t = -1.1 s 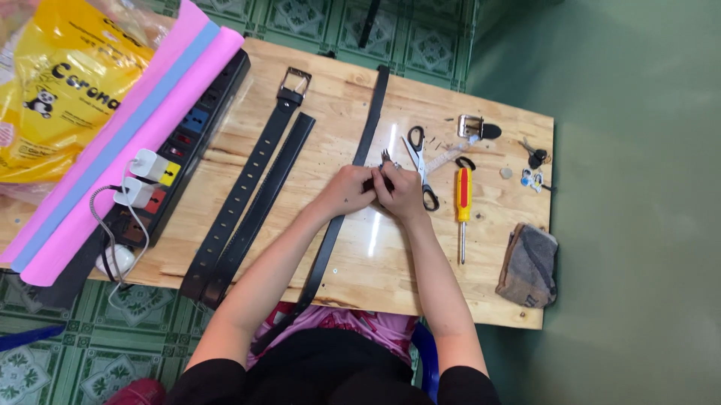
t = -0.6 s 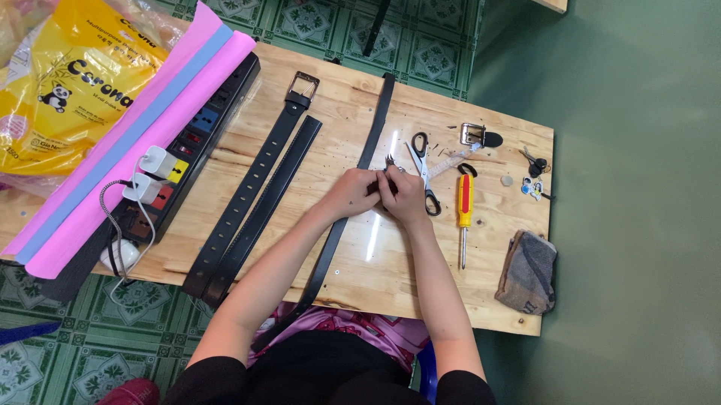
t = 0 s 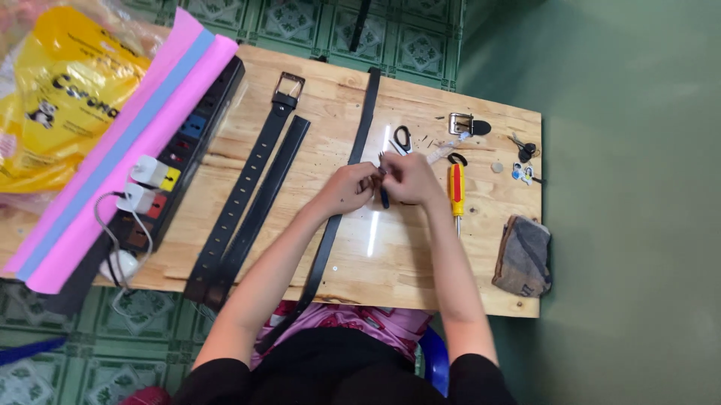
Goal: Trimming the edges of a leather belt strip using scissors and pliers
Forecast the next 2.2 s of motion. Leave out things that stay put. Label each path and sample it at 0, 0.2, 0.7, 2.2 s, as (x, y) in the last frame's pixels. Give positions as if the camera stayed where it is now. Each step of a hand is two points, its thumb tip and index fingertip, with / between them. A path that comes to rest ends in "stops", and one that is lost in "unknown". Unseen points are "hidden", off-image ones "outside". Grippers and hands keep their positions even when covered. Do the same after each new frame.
left hand: (371, 185)/(380, 182) (367, 185)/(381, 177) (369, 186)/(377, 181) (368, 194)/(370, 193)

